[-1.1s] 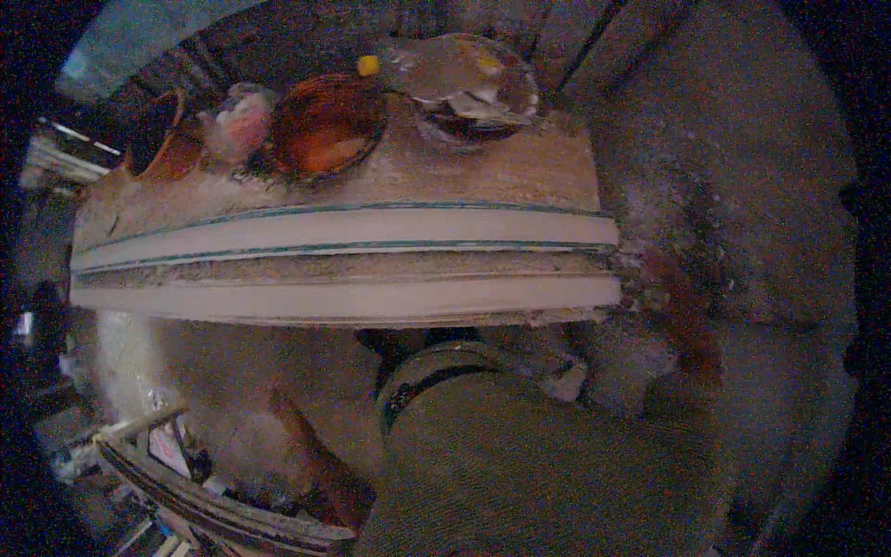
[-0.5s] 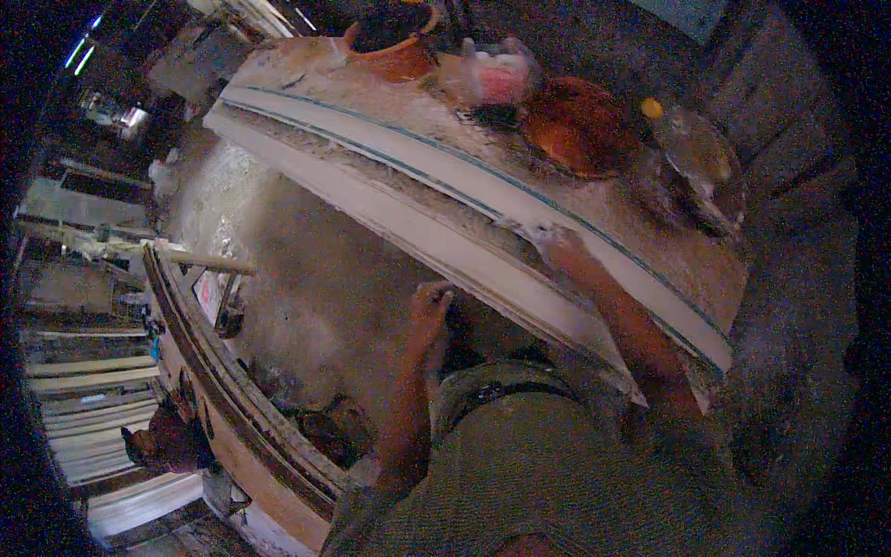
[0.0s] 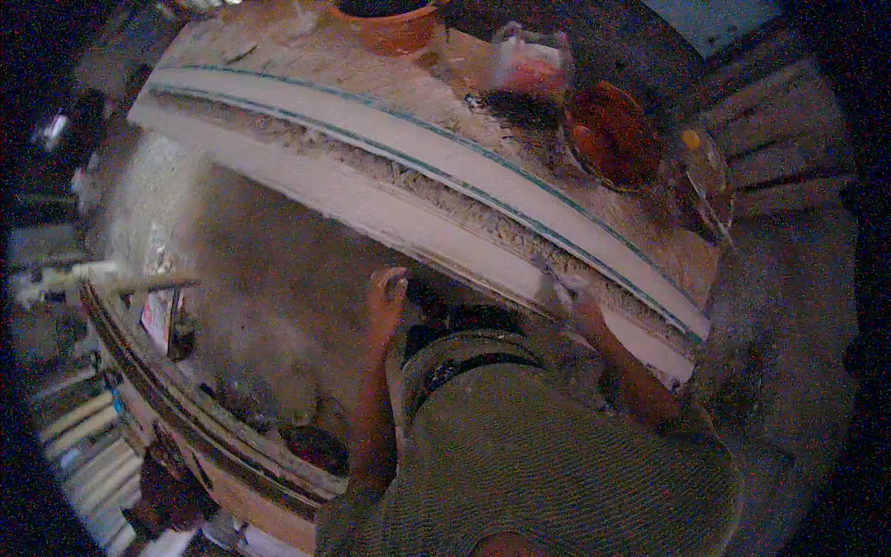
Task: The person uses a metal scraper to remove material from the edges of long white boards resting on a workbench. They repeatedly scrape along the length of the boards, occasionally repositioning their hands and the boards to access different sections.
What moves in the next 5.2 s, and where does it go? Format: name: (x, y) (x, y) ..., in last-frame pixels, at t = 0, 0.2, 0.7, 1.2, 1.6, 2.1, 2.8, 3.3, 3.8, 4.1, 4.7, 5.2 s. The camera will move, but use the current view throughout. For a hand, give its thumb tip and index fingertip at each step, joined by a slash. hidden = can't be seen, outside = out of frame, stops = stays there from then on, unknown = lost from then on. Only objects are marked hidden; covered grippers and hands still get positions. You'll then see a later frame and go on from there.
metal scraper: (554, 278) (449, 236) (575, 311) (364, 198) (558, 281) (355, 185) (338, 183) (305, 172) (287, 164) (290, 166) (295, 156) (276, 154)
left hand: (406, 283)/(404, 272) (406, 266)/(394, 241) (409, 262)/(383, 227) (406, 262)/(381, 224) (384, 266)/(356, 237) (373, 247)/(345, 211) (325, 226)/(293, 205) (295, 220)/(265, 196) (274, 195)/(250, 168) (271, 198)/(250, 168) (264, 201)/(249, 173) (258, 197)/(242, 168)
right hand: (556, 293)/(558, 277) (452, 255)/(454, 239) (580, 302)/(580, 291) (371, 221)/(373, 203) (564, 293)/(561, 283) (358, 217)/(361, 199) (369, 196)/(365, 186) (331, 177)/(320, 167) (310, 172)/(300, 160) (313, 174)/(309, 166) (313, 160)/(315, 156) (278, 155)/(279, 148)

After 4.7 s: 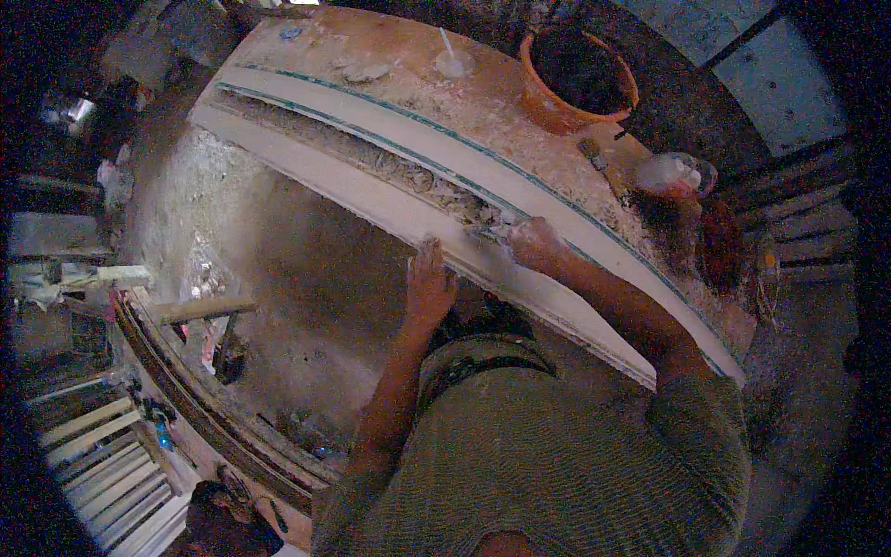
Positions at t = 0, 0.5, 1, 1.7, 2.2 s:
metal scraper: (490, 235) (475, 231) (462, 212) (475, 232) (580, 279)
right hand: (515, 246)/(514, 240) (478, 233)/(479, 226) (474, 226)/(475, 231) (496, 247)/(502, 243) (571, 290)/(571, 285)

